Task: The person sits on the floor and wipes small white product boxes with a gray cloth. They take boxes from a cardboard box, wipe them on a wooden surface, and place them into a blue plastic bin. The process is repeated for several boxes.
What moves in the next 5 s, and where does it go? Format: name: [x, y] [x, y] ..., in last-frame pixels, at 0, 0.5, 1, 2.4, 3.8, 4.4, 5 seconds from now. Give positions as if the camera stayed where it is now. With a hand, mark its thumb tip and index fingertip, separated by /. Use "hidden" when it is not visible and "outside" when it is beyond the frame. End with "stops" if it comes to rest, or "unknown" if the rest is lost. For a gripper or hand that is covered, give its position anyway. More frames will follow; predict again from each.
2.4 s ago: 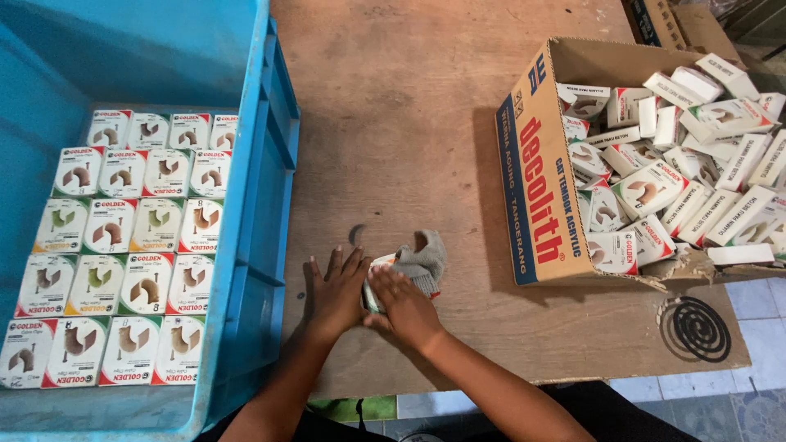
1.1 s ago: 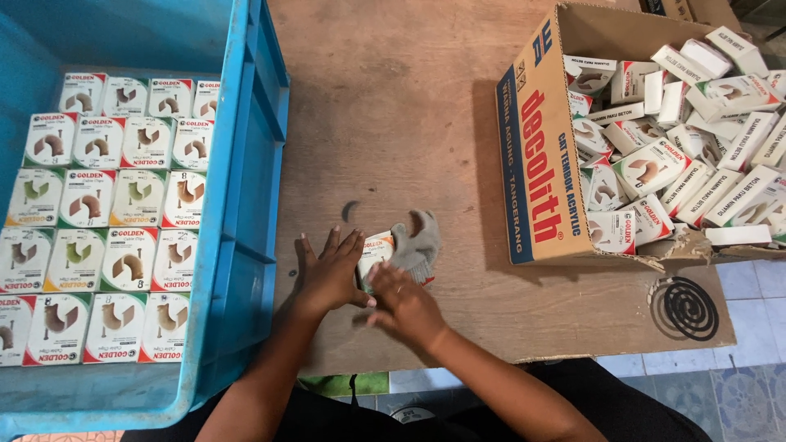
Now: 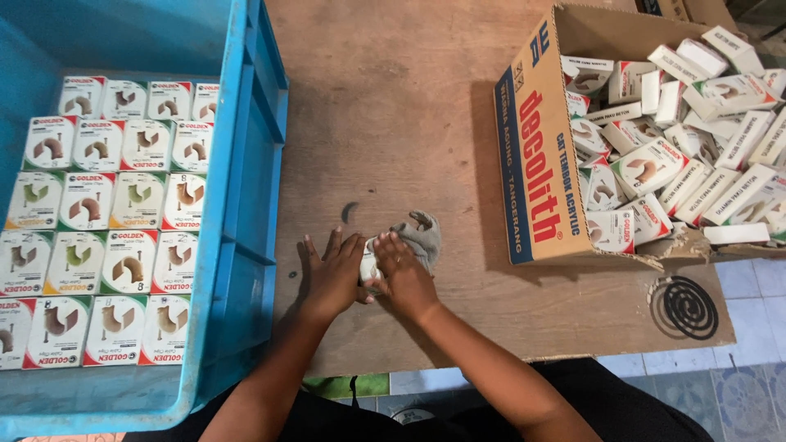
left hand: [372, 301]/[362, 239] [367, 297]/[362, 224] [372, 303]/[364, 234] [362, 290]/[357, 221] [367, 294]/[367, 225] stops
right hand: [365, 281]/[375, 242] [353, 298]/[364, 253] [366, 279]/[374, 240] [348, 293]/[358, 250] [355, 315]/[366, 266] [373, 341]/[370, 295] [378, 299]/[383, 258]

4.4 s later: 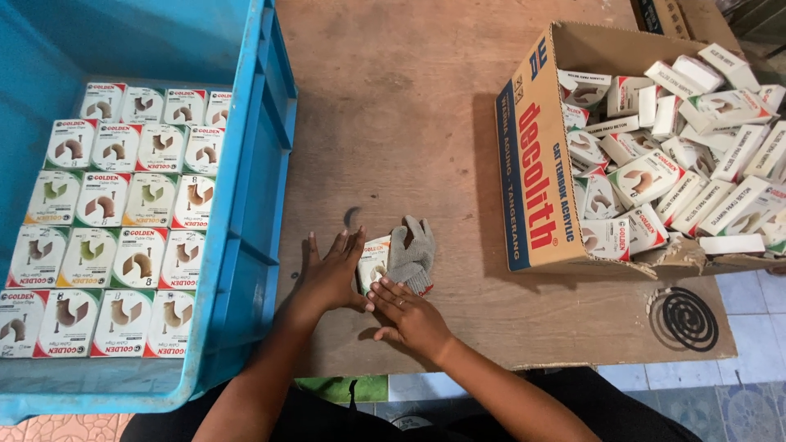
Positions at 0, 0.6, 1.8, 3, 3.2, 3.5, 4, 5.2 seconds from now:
left hand: [373, 310]/[363, 226] [371, 304]/[367, 228] [371, 303]/[366, 226] [365, 301]/[360, 226] [370, 303]/[366, 226] [370, 303]/[370, 227] [365, 296]/[368, 226] [371, 299]/[371, 229]
right hand: [371, 342]/[369, 296] [377, 300]/[383, 261] [370, 269]/[379, 239] [349, 304]/[358, 260] [374, 323]/[373, 282] [364, 306]/[372, 267] [352, 305]/[360, 265] [365, 334]/[369, 289]

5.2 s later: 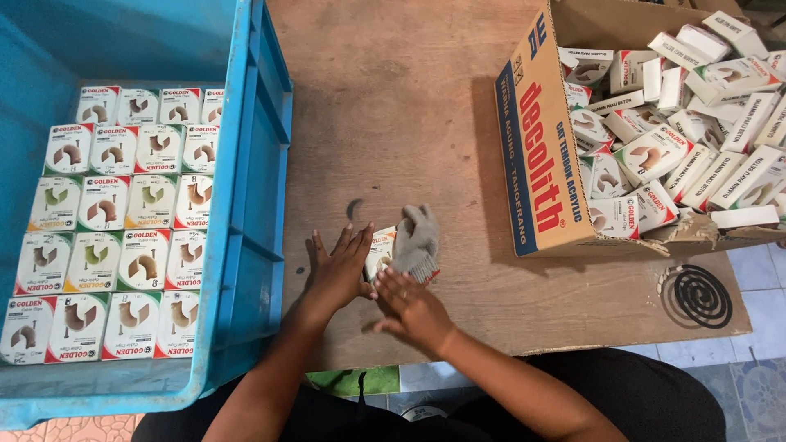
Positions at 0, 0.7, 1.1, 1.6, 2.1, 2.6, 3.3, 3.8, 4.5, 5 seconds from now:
gray cloth glove: [416, 243] [413, 246] [415, 249] [435, 222] stops
left hand: [376, 293]/[372, 223] [373, 295]/[370, 221] [383, 301]/[368, 223] [379, 292]/[372, 221] [379, 291]/[372, 236] [381, 262]/[385, 238] [380, 258]/[381, 253] [390, 315]/[385, 277] [377, 289]/[385, 267] [379, 288]/[384, 266]
right hand: [372, 329]/[373, 284] [375, 328]/[372, 284] [381, 336]/[379, 296] [387, 246]/[404, 217] [391, 298]/[379, 229] [395, 256]/[389, 230] [395, 253]/[391, 251] [397, 295]/[395, 290] [394, 285]/[389, 281] [407, 261]/[403, 258]

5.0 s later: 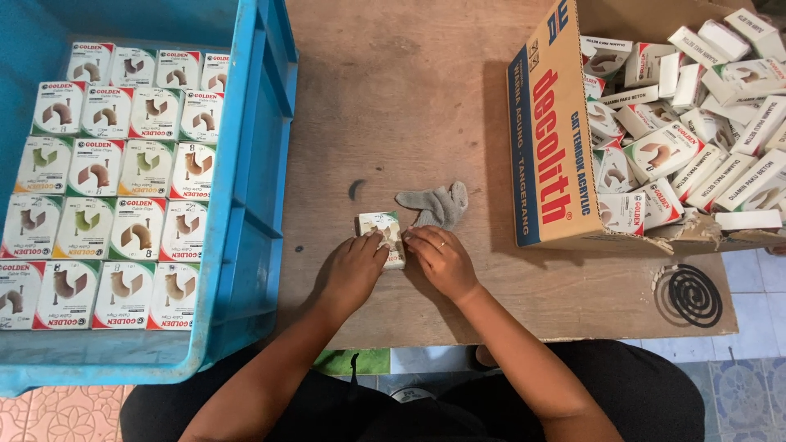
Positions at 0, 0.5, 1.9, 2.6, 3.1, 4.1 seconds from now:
gray cloth glove: [435, 206] [434, 207] [422, 229] stops
left hand: [379, 270]/[385, 248] [381, 270]/[381, 254] [383, 269]/[382, 235] [377, 272]/[374, 224] [378, 270]/[374, 222] [371, 273]/[374, 213]
right hand: [410, 244]/[406, 241] [416, 242]/[407, 233] [405, 250]/[391, 234] [385, 268]/[378, 250] [376, 281]/[384, 229] [378, 297]/[383, 247]

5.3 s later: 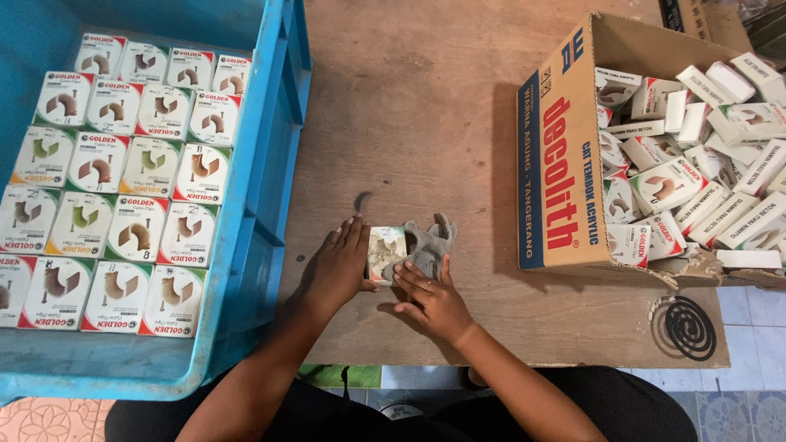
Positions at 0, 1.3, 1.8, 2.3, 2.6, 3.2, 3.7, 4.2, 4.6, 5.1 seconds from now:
left hand: [379, 294]/[367, 224] [372, 288]/[366, 227] stops
right hand: [393, 309]/[392, 278] [381, 269]/[368, 261] [387, 248]/[376, 242] [409, 246]/[393, 233] [388, 260]/[371, 240] [375, 274]/[370, 259] [380, 275]/[373, 253] [364, 277]/[370, 241] [366, 266]/[366, 242] [373, 253]/[380, 231]

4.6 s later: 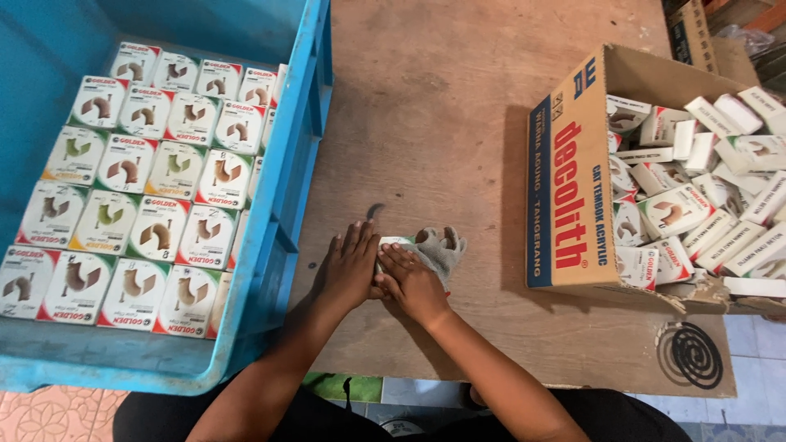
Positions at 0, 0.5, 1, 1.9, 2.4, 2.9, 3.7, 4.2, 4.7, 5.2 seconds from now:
right hand: [377, 276]/[378, 253] [384, 263]/[392, 243] [375, 267]/[379, 243] [393, 302]/[400, 270] [394, 311]/[397, 281] [383, 264]/[387, 240] [374, 326]/[383, 279] [376, 278]/[382, 247] [384, 321]/[385, 286] [378, 319]/[380, 277]

